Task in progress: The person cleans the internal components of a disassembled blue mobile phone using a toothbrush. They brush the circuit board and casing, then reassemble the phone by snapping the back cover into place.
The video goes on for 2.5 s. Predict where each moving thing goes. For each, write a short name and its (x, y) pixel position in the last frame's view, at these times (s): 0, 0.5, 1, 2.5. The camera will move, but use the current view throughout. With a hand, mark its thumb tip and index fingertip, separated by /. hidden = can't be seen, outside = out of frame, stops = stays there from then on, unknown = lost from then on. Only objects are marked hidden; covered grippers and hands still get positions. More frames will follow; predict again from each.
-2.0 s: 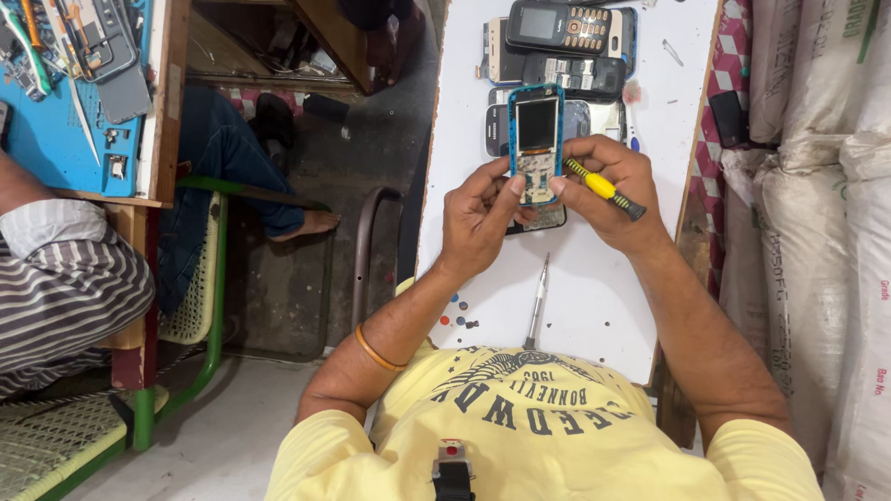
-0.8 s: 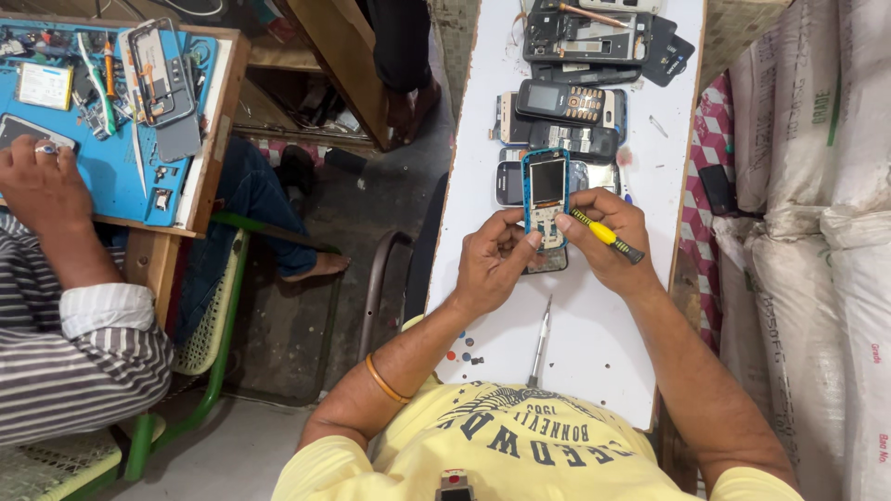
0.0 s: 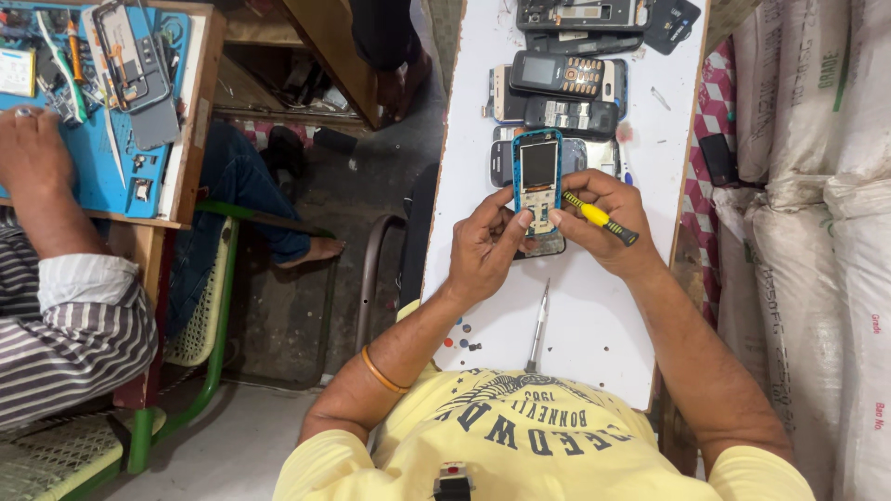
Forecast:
blue disassembled mobile phone: (537, 184) (540, 182) (542, 185) (495, 178)
yellow and black screwdriver: (596, 216) (596, 214) (600, 213) (461, 181)
left hand: (526, 217)/(526, 187) (526, 218)/(528, 187) (530, 221)/(529, 189) (484, 203)/(482, 201)

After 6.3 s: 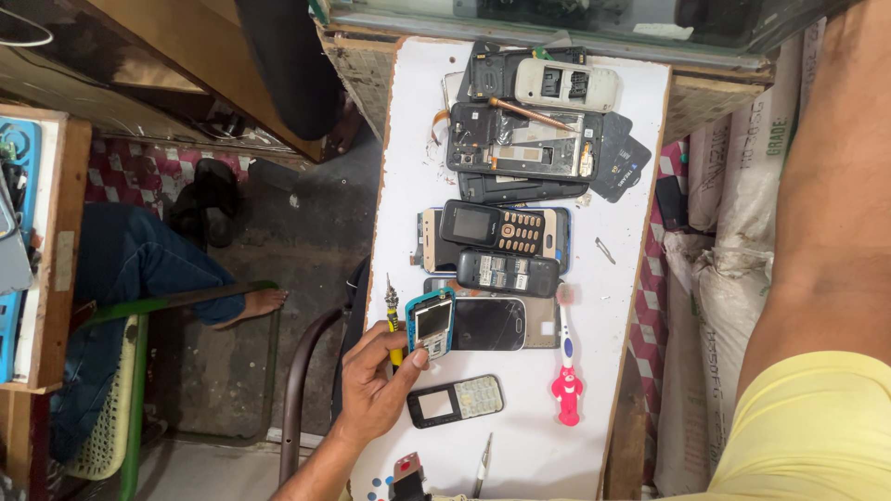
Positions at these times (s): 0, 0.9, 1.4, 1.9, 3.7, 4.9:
blue disassembled mobile phone: (432, 326) (435, 321) (425, 320) (467, 338) (459, 329) (515, 331)
yellow and black screwdriver: (394, 331) (395, 324) (387, 331) (425, 349) (416, 338) (466, 341)
left hand: (424, 355)/(425, 347) (425, 348)/(424, 343) (414, 352)/(417, 340) (446, 378)/(455, 362) (441, 365)/(450, 347) (494, 373)/(495, 350)

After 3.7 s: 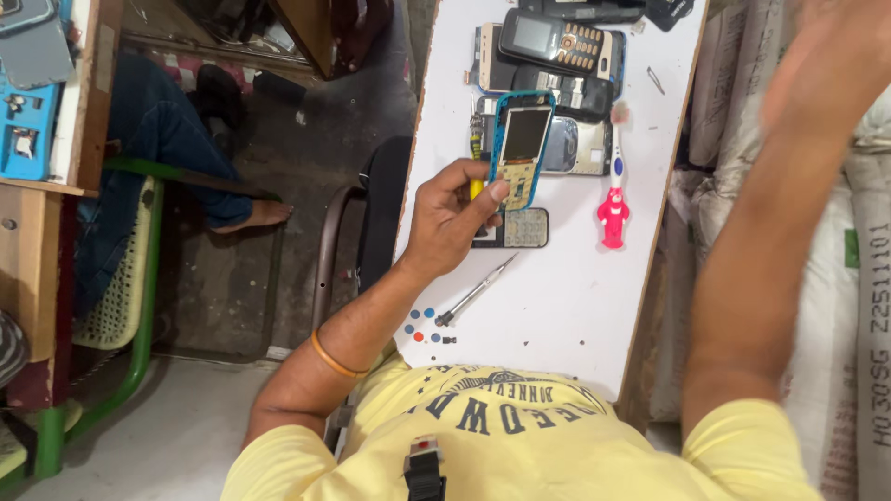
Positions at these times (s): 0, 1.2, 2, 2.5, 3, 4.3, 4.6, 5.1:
blue disassembled mobile phone: (521, 150) (573, 159) (560, 163) (559, 160) (655, 129) (545, 160) stops
yellow and black screwdriver: (476, 163) (524, 170) (510, 164) (503, 163) (442, 173) (485, 160) stops
left hand: (502, 185)/(507, 178) (552, 200)/(551, 183) (535, 192)/(539, 171) (527, 187)/(535, 162) (472, 200)/(474, 171) (522, 191)/(519, 151) (516, 190)/(514, 152) (516, 191)/(511, 164)

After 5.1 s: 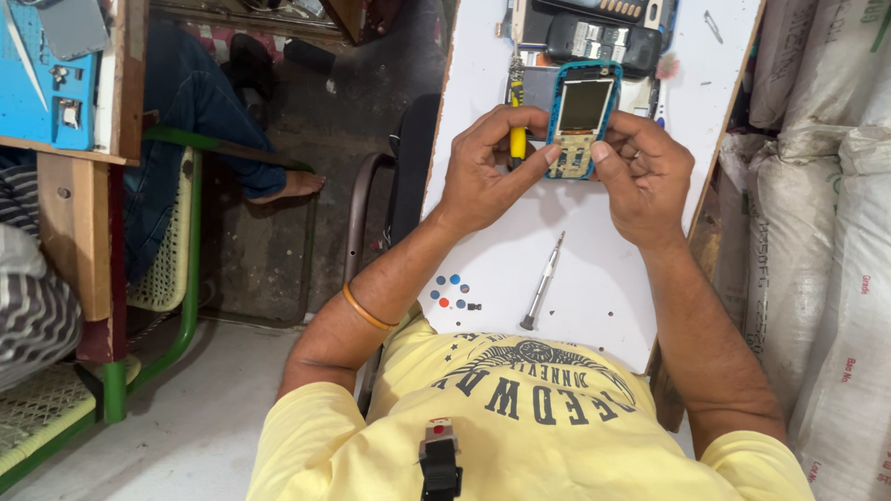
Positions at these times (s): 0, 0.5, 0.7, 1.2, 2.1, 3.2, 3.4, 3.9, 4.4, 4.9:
blue disassembled mobile phone: (581, 121) (595, 129) (594, 127) (655, 96) (623, 110) (575, 119) (574, 119) (578, 120) stops
yellow and black screwdriver: (518, 120) (534, 130) (535, 131) (556, 146) (561, 148) (525, 159) stops
left hand: (554, 153)/(550, 123) (563, 165)/(561, 132) (562, 165)/(560, 132) (556, 163)/(563, 110) (551, 165)/(554, 139) (551, 149)/(545, 111) (548, 150)/(546, 113) stops
right hand: (599, 148)/(598, 119) (606, 145)/(605, 132) (606, 144)/(604, 130) (658, 123)/(659, 105) (627, 131)/(625, 110) (585, 159)/(590, 99) (584, 161)/(587, 101) (587, 160)/(584, 111) (588, 159)/(586, 113) (588, 156)/(584, 120)

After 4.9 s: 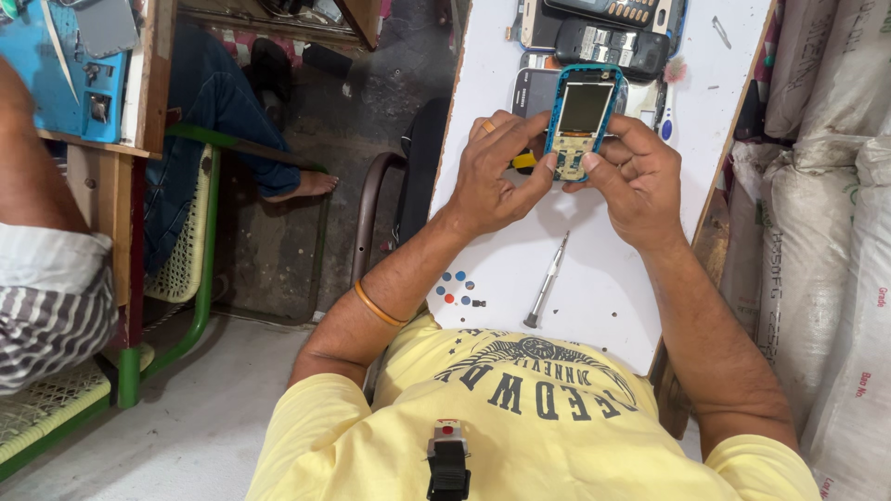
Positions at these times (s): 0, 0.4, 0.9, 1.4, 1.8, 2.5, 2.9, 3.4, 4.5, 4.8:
blue disassembled mobile phone: (582, 122) (580, 125) (577, 126) (578, 124) (579, 123) (581, 130) (580, 127) (568, 130) (562, 150) (566, 153)
left hand: (552, 161)/(553, 114) (549, 162)/(551, 115) (551, 163)/(554, 119) (551, 162)/(554, 120) (554, 153)/(556, 133) (564, 158)/(553, 155) (560, 154)/(550, 154) (545, 133)/(527, 80) (538, 146)/(529, 102) (558, 162)/(543, 105)
right hand: (589, 156)/(585, 121) (587, 159)/(585, 124) (585, 160)/(581, 128) (585, 159)/(582, 118) (591, 154)/(587, 113) (599, 150)/(596, 108) (584, 156)/(589, 108) (609, 145)/(608, 108) (605, 152)/(593, 119) (607, 155)/(595, 129)

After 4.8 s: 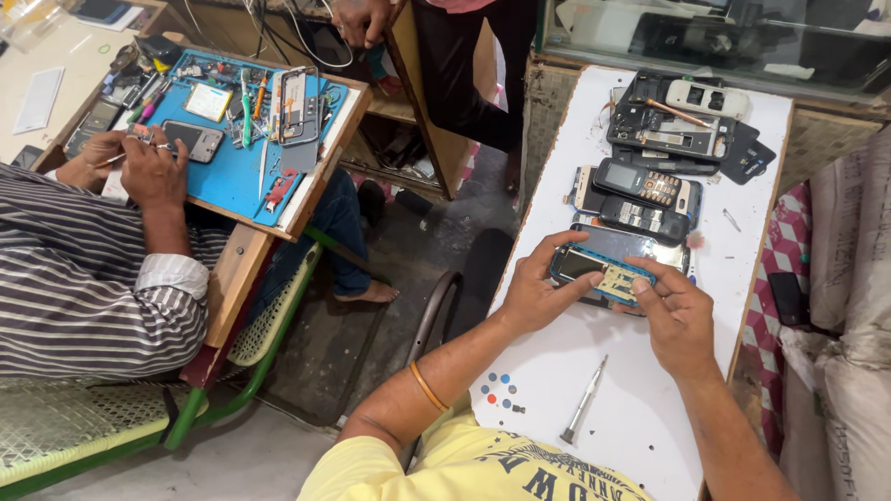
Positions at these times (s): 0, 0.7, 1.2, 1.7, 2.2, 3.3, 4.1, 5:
blue disassembled mobile phone: (603, 276) (604, 280) (602, 278) (604, 282) (603, 281) (602, 275) (603, 275) (610, 242)
left hand: (596, 281)/(586, 237) (603, 291)/(590, 241) (608, 298)/(590, 238) (609, 302)/(589, 238) (609, 304)/(591, 239) (608, 301)/(583, 227) (608, 301)/(582, 230) (587, 270)/(575, 219)
right hand: (638, 282)/(628, 261) (642, 277)/(630, 255) (640, 283)/(628, 258) (640, 285)/(629, 263) (640, 284)/(627, 265) (643, 285)/(634, 257) (648, 280)/(635, 263) (616, 291)/(627, 242)

